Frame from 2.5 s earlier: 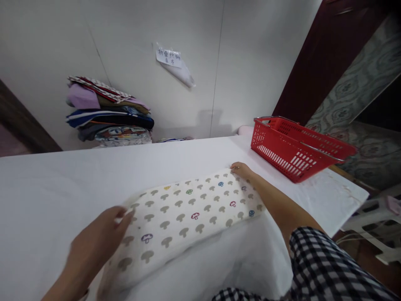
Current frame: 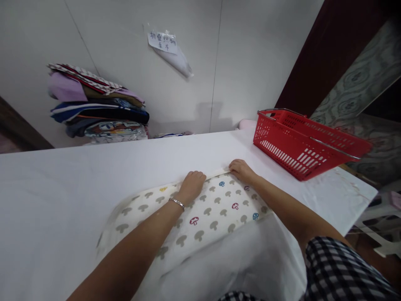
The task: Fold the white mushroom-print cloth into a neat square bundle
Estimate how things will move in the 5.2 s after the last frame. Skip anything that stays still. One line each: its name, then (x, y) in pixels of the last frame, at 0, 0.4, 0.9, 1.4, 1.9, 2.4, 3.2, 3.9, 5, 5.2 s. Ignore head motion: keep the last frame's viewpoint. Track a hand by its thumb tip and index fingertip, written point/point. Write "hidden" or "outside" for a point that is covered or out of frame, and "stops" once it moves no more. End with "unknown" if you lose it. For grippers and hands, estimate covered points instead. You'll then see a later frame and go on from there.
left hand: (200, 181)/(203, 183) (199, 175)/(202, 176) (203, 177)/(203, 177) (204, 175)/(205, 177) (202, 174)/(204, 177) (203, 174)/(205, 177) (203, 174)/(203, 172) (201, 195)/(197, 183) (172, 202)/(166, 188) (147, 209)/(138, 195)
right hand: (230, 171)/(230, 174) (229, 166)/(226, 168) (229, 168)/(226, 168) (231, 167)/(230, 169) (230, 166)/(229, 165) (235, 165)/(237, 166) (237, 165)/(240, 166) (259, 189)/(260, 191) (230, 177)/(232, 168) (230, 178)/(232, 168)

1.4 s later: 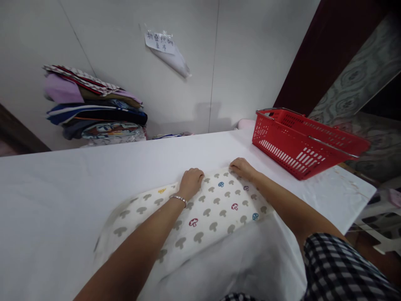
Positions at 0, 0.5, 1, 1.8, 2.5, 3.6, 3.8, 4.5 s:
left hand: (203, 176)/(204, 178) (201, 175)/(203, 178) (202, 174)/(204, 178) (202, 175)/(203, 173) (200, 196)/(196, 184) (171, 204)/(165, 190) (145, 211)/(136, 198) (139, 206)/(133, 194)
right hand: (231, 167)/(229, 169) (229, 166)/(229, 165) (235, 165)/(236, 167) (237, 165)/(239, 166) (259, 189)/(260, 191) (230, 177)/(231, 168) (230, 178)/(231, 169) (215, 188)/(215, 177)

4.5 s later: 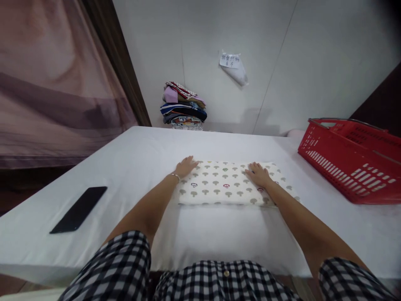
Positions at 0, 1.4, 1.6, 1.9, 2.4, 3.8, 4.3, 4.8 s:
white mushroom-print cloth: (229, 181) (231, 184) (231, 182) (222, 178) (210, 174) stops
left hand: (197, 163)/(194, 157) (187, 177)/(182, 177) (186, 175)/(180, 176) unknown

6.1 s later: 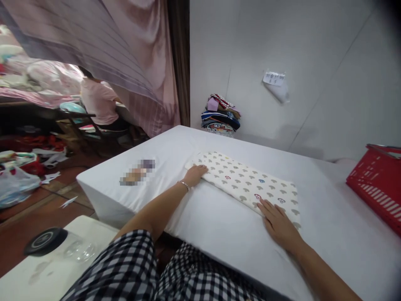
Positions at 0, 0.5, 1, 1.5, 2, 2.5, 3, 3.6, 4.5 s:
left hand: (199, 174)/(209, 171) (211, 162)/(212, 159) (214, 157)/(211, 151) (215, 156)/(211, 150) (234, 166)/(233, 160) (239, 161)/(241, 161) stops
right hand: (264, 218)/(256, 204) (256, 195)/(252, 185) (242, 192)/(240, 182) (255, 176)/(257, 170) (256, 174)/(257, 170) (261, 171)/(259, 171) stops

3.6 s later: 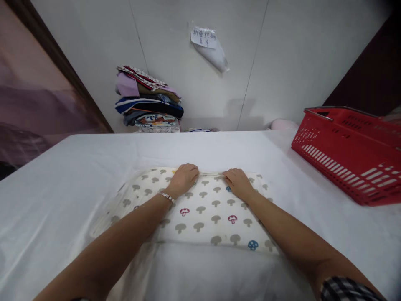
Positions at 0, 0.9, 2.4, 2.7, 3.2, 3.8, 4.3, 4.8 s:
left hand: (197, 174)/(199, 176) (200, 173)/(201, 174) (204, 170)/(203, 173) stops
right hand: (226, 177)/(223, 177) (227, 174)/(225, 176) (231, 172)/(235, 176) (248, 174)/(251, 174) (257, 176)/(258, 174) (258, 171)/(257, 172) (254, 175)/(253, 172) (255, 173)/(253, 175)

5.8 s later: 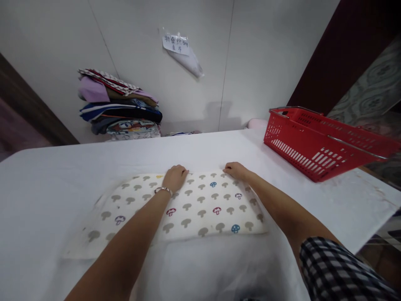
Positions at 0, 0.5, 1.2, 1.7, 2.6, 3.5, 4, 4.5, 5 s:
white mushroom-print cloth: (179, 207) (180, 206) (187, 205) (182, 189) (177, 187) (182, 205) stops
left hand: (187, 170)/(186, 175) (187, 170)/(186, 174) (115, 188)/(106, 195) unknown
right hand: (224, 170)/(225, 172) (225, 170)/(225, 174) (227, 176)/(232, 175) (227, 170)/(228, 173) (232, 167)/(234, 170) (250, 190)/(247, 190) (248, 194)/(246, 189) (249, 190)/(246, 190) (246, 194)/(241, 191)

